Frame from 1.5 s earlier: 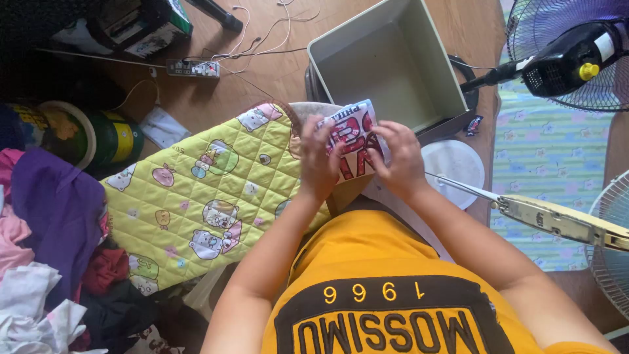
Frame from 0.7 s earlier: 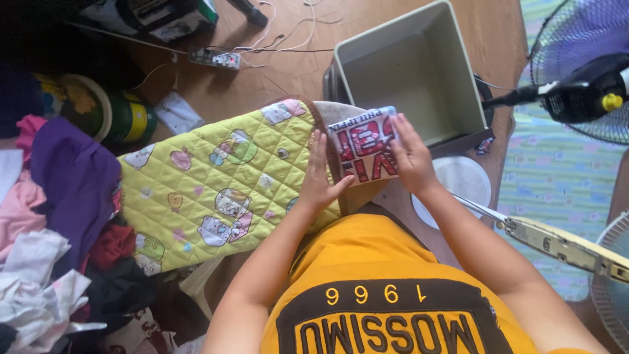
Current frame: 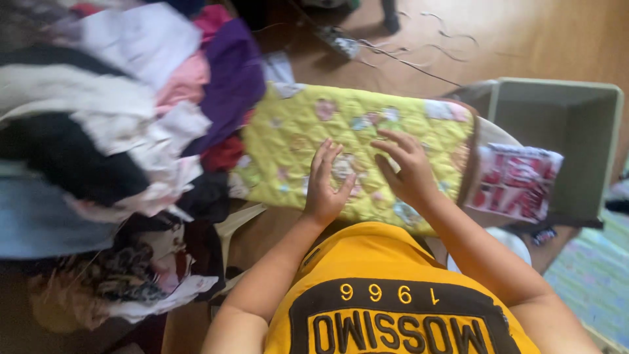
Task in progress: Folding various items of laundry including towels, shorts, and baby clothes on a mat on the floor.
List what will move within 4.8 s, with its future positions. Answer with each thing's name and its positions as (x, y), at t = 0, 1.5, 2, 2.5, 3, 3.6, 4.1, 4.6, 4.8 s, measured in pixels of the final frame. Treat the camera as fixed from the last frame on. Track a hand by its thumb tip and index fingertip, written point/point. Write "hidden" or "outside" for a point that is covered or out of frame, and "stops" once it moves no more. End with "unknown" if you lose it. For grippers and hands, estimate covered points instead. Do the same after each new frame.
small white towel: (88, 103) (277, 80) (340, 137) (408, 140) (472, 125) (453, 119) (406, 129) (390, 146) (388, 144)
left hand: (353, 176)/(337, 146) (193, 172)/(140, 133) (310, 145)/(310, 115) (405, 133)/(413, 129) (401, 147)/(388, 125) (332, 106)/(337, 99) (321, 171)/(328, 168) (302, 191)/(311, 189) (316, 198)/(319, 190)
right hand: (377, 158)/(373, 144) (312, 80)/(302, 63) (381, 138)/(375, 133) (390, 161)/(415, 101) (511, 102)/(489, 111) (551, 96)/(542, 105) (483, 188)/(470, 180) (462, 211)/(455, 204) (444, 205)/(444, 190)

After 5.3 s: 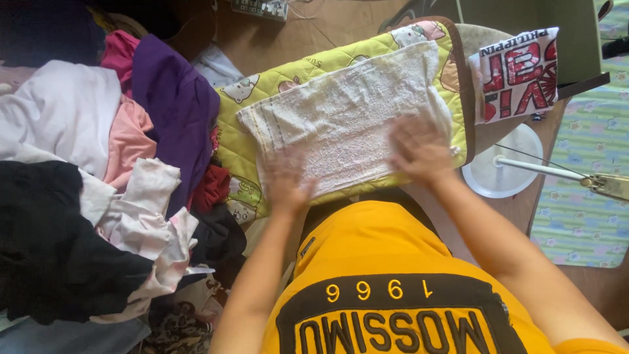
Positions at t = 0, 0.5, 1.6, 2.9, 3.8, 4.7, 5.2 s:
small white towel: (346, 120) (344, 127) (347, 121) (354, 124) (356, 124) (338, 132) (305, 143)
left hand: (314, 176)/(300, 148) (268, 150)/(248, 144) (252, 124)/(234, 105) (418, 137)/(414, 102) (435, 164)/(440, 130) (402, 159)/(403, 148) (293, 193)/(297, 187)
right hand: (389, 158)/(392, 125) (361, 153)/(355, 127) (433, 82)/(443, 68) (461, 74)/(467, 58) (468, 143)/(475, 124) (413, 68)/(420, 58) (267, 109)/(269, 94)

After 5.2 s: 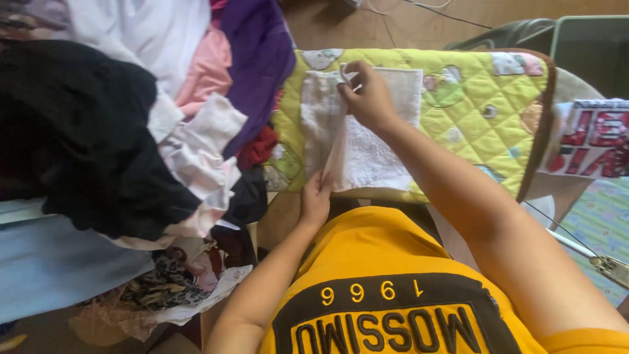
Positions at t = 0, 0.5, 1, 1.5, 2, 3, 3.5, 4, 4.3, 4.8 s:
small white towel: (362, 130) (352, 126) (349, 127) (344, 135) (347, 118) (355, 104) (358, 103) (351, 116) (354, 110) (362, 134)
left hand: (331, 175)/(335, 172) (310, 179)/(299, 166) (312, 169)/(300, 162) (296, 193)/(309, 176) (298, 131)/(303, 133) (355, 147)/(344, 111) (339, 105)/(355, 99) (336, 105)/(338, 102) (346, 126)/(323, 105) (346, 151)/(334, 132)
right hand: (340, 84)/(346, 71) (310, 109)/(311, 90) (365, 197)/(368, 160) (390, 190)/(383, 181) (403, 112)/(399, 119) (386, 116)/(389, 103) (357, 137)/(358, 109) (348, 141)/(345, 102) (346, 133)/(349, 96) (355, 115)/(364, 101)

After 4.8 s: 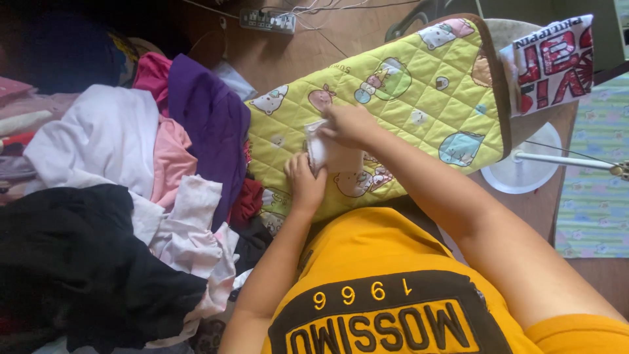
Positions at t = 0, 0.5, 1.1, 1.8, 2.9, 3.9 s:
folded white shirt with red lettering: (550, 66) (550, 66) (565, 75) (567, 53) (552, 69) (552, 69)
small white towel: (334, 148) (399, 153) (475, 159) (512, 156) (503, 138) (508, 137)
left hand: (326, 167)/(308, 155) (391, 149)/(392, 140) (487, 148)/(494, 138) (525, 146)/(533, 139) (516, 135)/(529, 123) (524, 154)/(531, 125)
right hand: (319, 134)/(324, 116) (436, 129)/(429, 126) (574, 85)/(565, 86) (597, 43)/(582, 36) (555, 97)/(562, 84) (563, 105)/(571, 92)

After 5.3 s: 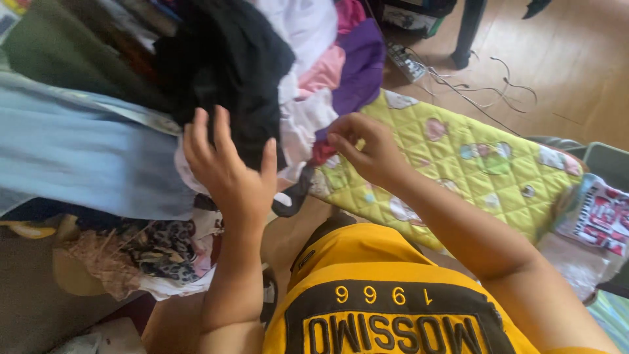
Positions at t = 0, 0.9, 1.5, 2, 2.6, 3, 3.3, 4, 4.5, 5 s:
black shorts: (228, 79) (423, 101) (458, 172) (529, 118) (487, 154) (484, 166) (480, 173) (474, 172) (480, 170) (475, 161)
left hand: (272, 137)/(224, 111) (355, 181)/(356, 154) (418, 157)/(431, 145) (441, 133)/(468, 130) (410, 178)/(412, 160) (394, 191)/(401, 185) (391, 208)/(393, 200) (410, 159)/(410, 148) (452, 128)/(444, 96) (423, 104)/(421, 86)
right hand: (331, 139)/(334, 133) (452, 104)/(448, 81) (493, 200)/(493, 173) (544, 171)/(551, 139) (495, 196)/(520, 193) (510, 239)/(511, 239) (497, 252)/(501, 251) (514, 220)/(522, 221) (522, 156)/(532, 162) (558, 132)/(563, 131)

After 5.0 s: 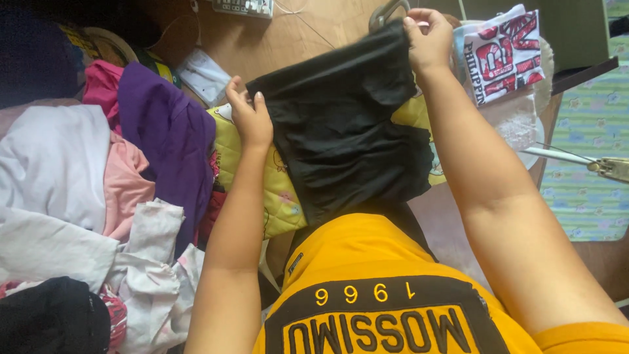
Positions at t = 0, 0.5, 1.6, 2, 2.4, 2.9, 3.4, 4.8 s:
black shorts: (344, 123) (342, 115) (340, 136) (343, 140) (342, 137) (342, 138) (347, 157) (310, 143)
left hand: (259, 94)/(241, 80) (254, 85)/(218, 61) (298, 226)/(299, 220) (298, 235)/(308, 229) (303, 220)/(328, 205) (313, 222)/(319, 209) (313, 237)/(312, 236) (252, 162)/(232, 156)
right hand: (404, 19)/(409, 12) (400, 2)/(409, 2) (427, 195)/(416, 193) (422, 222)/(412, 212) (345, 204)/(339, 179) (350, 233)/(347, 191) (433, 207)/(418, 197) (351, 126)/(357, 99)

